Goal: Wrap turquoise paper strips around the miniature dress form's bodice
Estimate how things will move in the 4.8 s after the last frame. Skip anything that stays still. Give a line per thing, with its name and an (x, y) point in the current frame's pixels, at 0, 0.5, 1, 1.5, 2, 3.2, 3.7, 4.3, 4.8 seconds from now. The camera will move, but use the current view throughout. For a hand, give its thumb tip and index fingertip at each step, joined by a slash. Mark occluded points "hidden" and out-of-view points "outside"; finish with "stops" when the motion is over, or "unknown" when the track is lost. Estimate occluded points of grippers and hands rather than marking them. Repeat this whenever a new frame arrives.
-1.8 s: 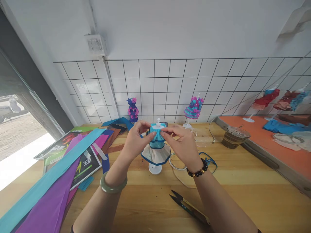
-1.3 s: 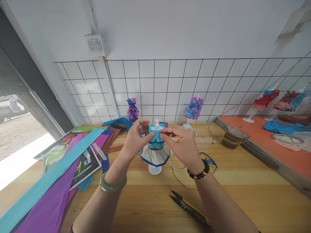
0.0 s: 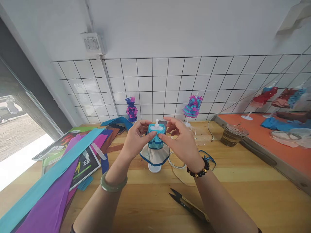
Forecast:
turquoise paper strip with dark blue edge: (157, 131) (159, 130) (160, 131) (152, 132) (148, 135) (155, 134) (160, 124) (156, 124) (157, 124)
left hand: (156, 132)/(152, 124) (157, 130)/(152, 131) (158, 130)/(157, 133) (149, 129)/(149, 129) (144, 132)/(144, 131) (148, 133)/(148, 124) (154, 130)/(154, 123) (154, 130)/(150, 120) (147, 126)/(149, 121)
right hand: (161, 134)/(163, 120) (161, 133)/(163, 120) (160, 133)/(163, 119) (154, 141)/(159, 119) (156, 145)/(155, 122) (158, 143)/(153, 126) (165, 129)/(162, 122) stops

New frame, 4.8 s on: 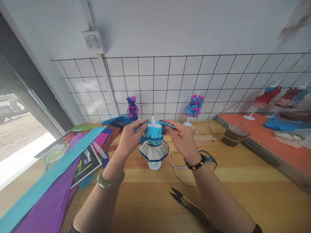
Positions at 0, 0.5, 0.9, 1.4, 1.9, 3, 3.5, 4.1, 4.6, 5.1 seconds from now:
turquoise paper strip with dark blue edge: (158, 123) (157, 122) (153, 121) (151, 118) (146, 126) (152, 126) (152, 128) (150, 129) (150, 129) (150, 134)
left hand: (148, 125)/(150, 120) (146, 123)/(149, 120) (146, 123)/(149, 117) (141, 122)/(141, 111) (134, 122)/(138, 123) (141, 131)/(136, 115) (142, 127)/(140, 127) (139, 125)/(134, 125) (138, 124)/(131, 123) (141, 126)/(138, 121)
right hand: (167, 126)/(161, 122) (166, 125)/(163, 120) (158, 132)/(159, 126) (162, 133)/(156, 117) (170, 138)/(162, 129) (167, 132)/(164, 129) (164, 134)/(165, 136) (164, 134)/(166, 134) (164, 134)/(166, 134) (159, 144)/(157, 135)

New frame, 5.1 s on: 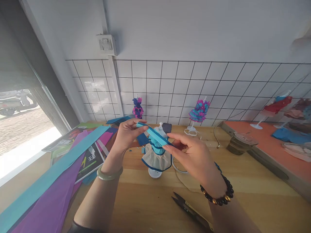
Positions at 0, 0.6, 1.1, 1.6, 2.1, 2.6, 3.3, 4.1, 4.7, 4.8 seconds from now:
left hand: (148, 128)/(146, 123) (151, 126)/(150, 127) (151, 127)/(150, 126) (150, 128)/(149, 127) (150, 130)/(149, 129) (149, 129)/(148, 128) (149, 130)/(147, 131) (150, 133)/(146, 134) (148, 134)/(146, 134) (148, 134)/(145, 135)
right hand: (166, 146)/(164, 137) (167, 143)/(167, 145) (167, 139)/(168, 141) (170, 132)/(171, 133) (170, 130)/(172, 131) (169, 130)/(171, 131) (171, 132)/(170, 134) (172, 133)/(171, 135) (169, 132)/(169, 134) (169, 132)/(169, 134)

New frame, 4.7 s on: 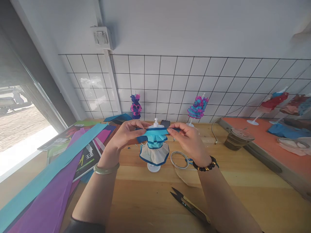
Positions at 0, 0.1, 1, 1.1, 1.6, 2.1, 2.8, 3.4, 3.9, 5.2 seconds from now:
miniature dress form with turquoise bodice and cream skirt: (155, 145) (155, 145) (155, 145) (155, 145) (155, 145) (155, 145) (155, 145) (153, 149) (154, 149) (154, 154)
turquoise paper strip with dark blue edge: (156, 131) (157, 131) (156, 132) (155, 132) (156, 131) (155, 132) (154, 132) (156, 134) (156, 135) (150, 143)
left hand: (146, 131)/(144, 131) (146, 131)/(143, 132) (144, 131)/(143, 130) (144, 131)/(143, 130) (145, 130)/(144, 130) (144, 128)/(143, 129) (143, 129)/(142, 128) (146, 130)/(146, 130) (150, 130)/(152, 120) (154, 137)/(158, 124)
right hand: (168, 129)/(168, 130) (167, 129)/(167, 130) (166, 129)/(166, 124) (166, 129)/(166, 123) (166, 129)/(166, 121) (167, 132)/(168, 123) (168, 131)/(168, 125) (165, 131)/(165, 124) (165, 132)/(165, 123) (161, 143)/(159, 141)

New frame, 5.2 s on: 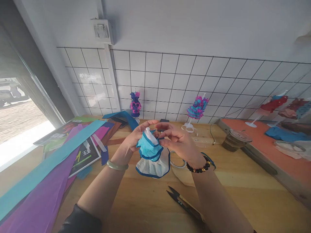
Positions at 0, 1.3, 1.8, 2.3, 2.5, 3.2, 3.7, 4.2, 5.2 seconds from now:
miniature dress form with turquoise bodice and cream skirt: (152, 153) (152, 157) (154, 153) (156, 150) (156, 149) (151, 146) stops
turquoise paper strip with dark blue edge: (148, 142) (148, 147) (151, 142) (156, 133) stops
left hand: (153, 135)/(157, 123) (153, 137)/(161, 127) (158, 134)/(161, 126) (165, 137)/(155, 114) (166, 137)/(156, 114) (156, 129)/(154, 112) (156, 128)/(155, 113) (158, 131)/(158, 118) (159, 130)/(159, 117)
right hand: (159, 142)/(157, 139) (158, 145)/(151, 141) (161, 140)/(155, 139) (165, 132)/(159, 130) (165, 132)/(158, 130) (164, 133)/(160, 129) (163, 134)/(166, 128) (165, 131)/(165, 127) (163, 133)/(157, 133)

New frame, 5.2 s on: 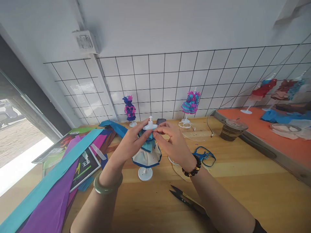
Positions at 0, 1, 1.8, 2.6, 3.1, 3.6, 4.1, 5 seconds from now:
right hand: (155, 134)/(150, 134) (158, 133)/(154, 124) (156, 136)/(153, 119) (160, 135)/(153, 127) (161, 134)/(154, 134) (159, 134)/(155, 132) (158, 132)/(153, 134) (158, 127)/(159, 120)

